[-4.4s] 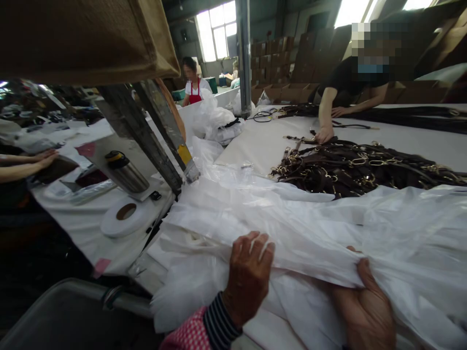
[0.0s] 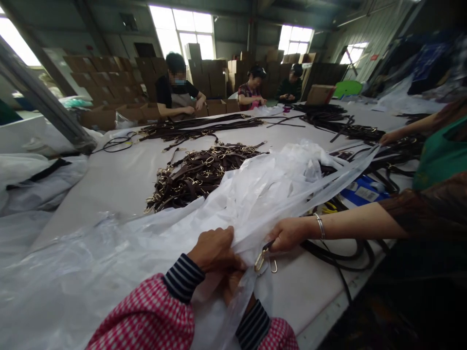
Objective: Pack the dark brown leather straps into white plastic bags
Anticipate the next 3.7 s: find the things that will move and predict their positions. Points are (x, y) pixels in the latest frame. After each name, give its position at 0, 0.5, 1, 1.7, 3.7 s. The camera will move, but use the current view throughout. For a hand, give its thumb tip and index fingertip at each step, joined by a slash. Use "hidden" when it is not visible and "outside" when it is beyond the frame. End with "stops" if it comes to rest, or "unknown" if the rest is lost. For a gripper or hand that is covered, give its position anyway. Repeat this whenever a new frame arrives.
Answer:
bundle of long white plastic bags: (230, 228) (238, 230) (235, 227) (239, 233) (229, 220)
left hand: (246, 267)/(232, 242) (238, 258)/(235, 249) (240, 256)/(238, 254) (241, 260)/(235, 261) (241, 262)/(229, 255)

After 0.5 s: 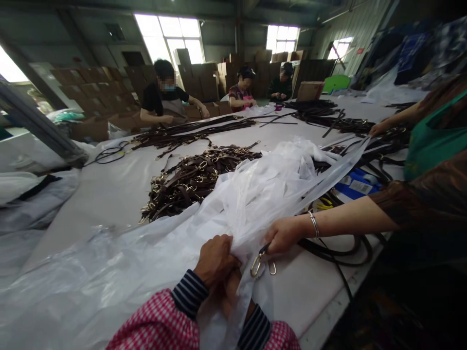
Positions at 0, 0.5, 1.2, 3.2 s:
bundle of long white plastic bags: (233, 233) (230, 230) (234, 237) (223, 224)
left hand: (234, 263)/(231, 254) (236, 261)/(234, 258) (236, 265)/(231, 266) (237, 267)/(225, 260)

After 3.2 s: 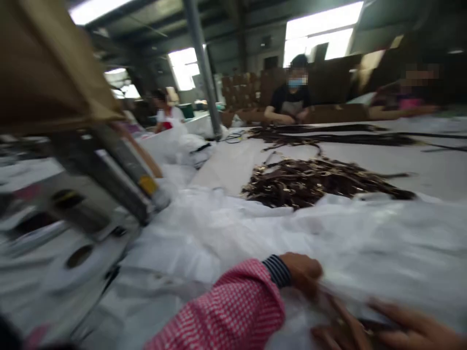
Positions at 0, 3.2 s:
bundle of long white plastic bags: (321, 248) (328, 254)
left hand: (321, 305)/(311, 286) (314, 288)/(313, 285)

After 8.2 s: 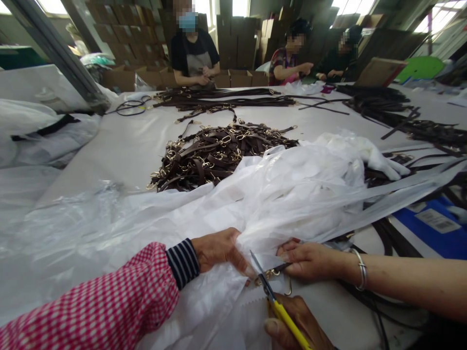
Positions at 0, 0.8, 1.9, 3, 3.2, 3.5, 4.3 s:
bundle of long white plastic bags: (248, 224) (248, 222) (255, 225) (255, 225) (257, 226) (254, 224) (266, 225)
yellow-handled scissors: (274, 302) (271, 287) (266, 296) (254, 306) (251, 308) (250, 305) (255, 297)
left hand: (252, 281)/(260, 267) (256, 277)/(262, 264) (260, 275)/(263, 266) (248, 281)/(257, 265) (247, 283)/(261, 266) (248, 281)/(263, 264) (261, 287)/(265, 271)

